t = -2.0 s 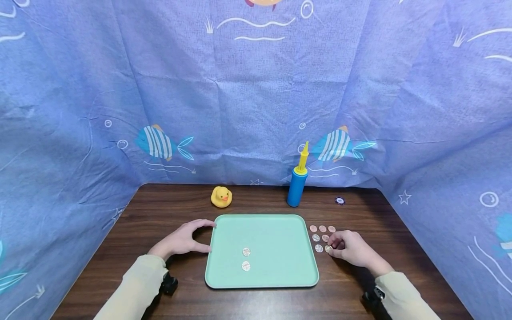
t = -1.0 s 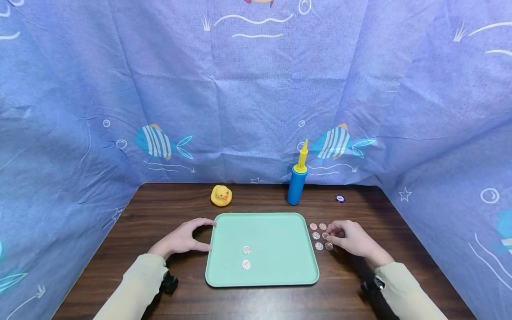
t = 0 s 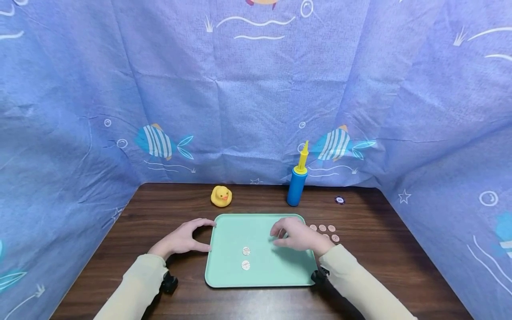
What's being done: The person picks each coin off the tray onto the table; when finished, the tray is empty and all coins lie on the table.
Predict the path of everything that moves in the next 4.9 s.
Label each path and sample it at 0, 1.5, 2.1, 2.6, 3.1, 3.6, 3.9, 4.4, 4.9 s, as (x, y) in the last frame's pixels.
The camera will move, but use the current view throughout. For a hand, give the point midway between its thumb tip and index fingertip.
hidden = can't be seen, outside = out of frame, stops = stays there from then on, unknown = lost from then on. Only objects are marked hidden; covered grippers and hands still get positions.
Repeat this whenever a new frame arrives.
silver coin: (246, 251) (245, 253) (245, 253) (245, 253) (245, 252) (249, 251) (253, 250) (265, 247) (285, 242)
right hand: (273, 242) (243, 254) (244, 255) (244, 256) (245, 256) (246, 253) (251, 253) (263, 249) (284, 245)

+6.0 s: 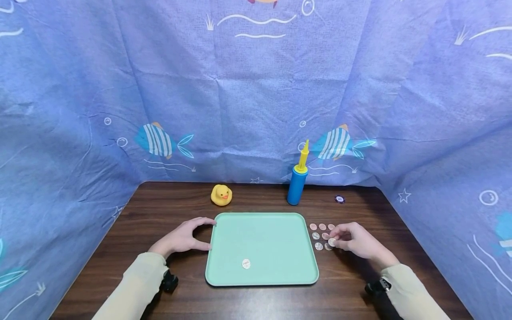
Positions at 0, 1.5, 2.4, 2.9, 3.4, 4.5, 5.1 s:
right hand: (333, 244) (342, 249) (323, 238) (292, 238) (261, 252) (242, 267) (242, 267)

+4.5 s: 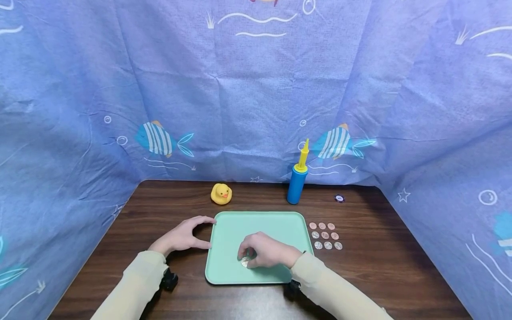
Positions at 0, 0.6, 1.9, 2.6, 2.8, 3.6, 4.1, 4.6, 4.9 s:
silver coin: (245, 262) (243, 262) (244, 261) (248, 257) (250, 255) (275, 248) (296, 244) (315, 247) (322, 252)
right hand: (242, 266) (242, 266) (242, 263) (245, 260) (247, 260) (273, 250) (295, 246) (315, 249) (322, 252)

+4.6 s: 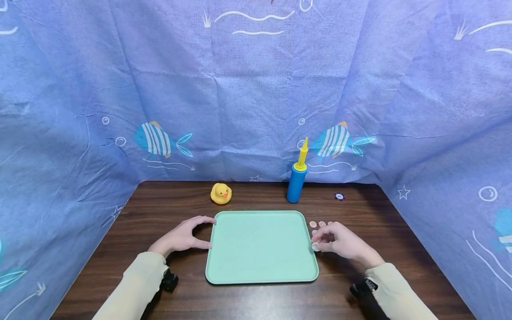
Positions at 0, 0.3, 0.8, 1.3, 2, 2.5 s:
silver coin: (315, 246) (322, 251) stops
right hand: (315, 248) (322, 251) (323, 256) (324, 261) (323, 259) (323, 257)

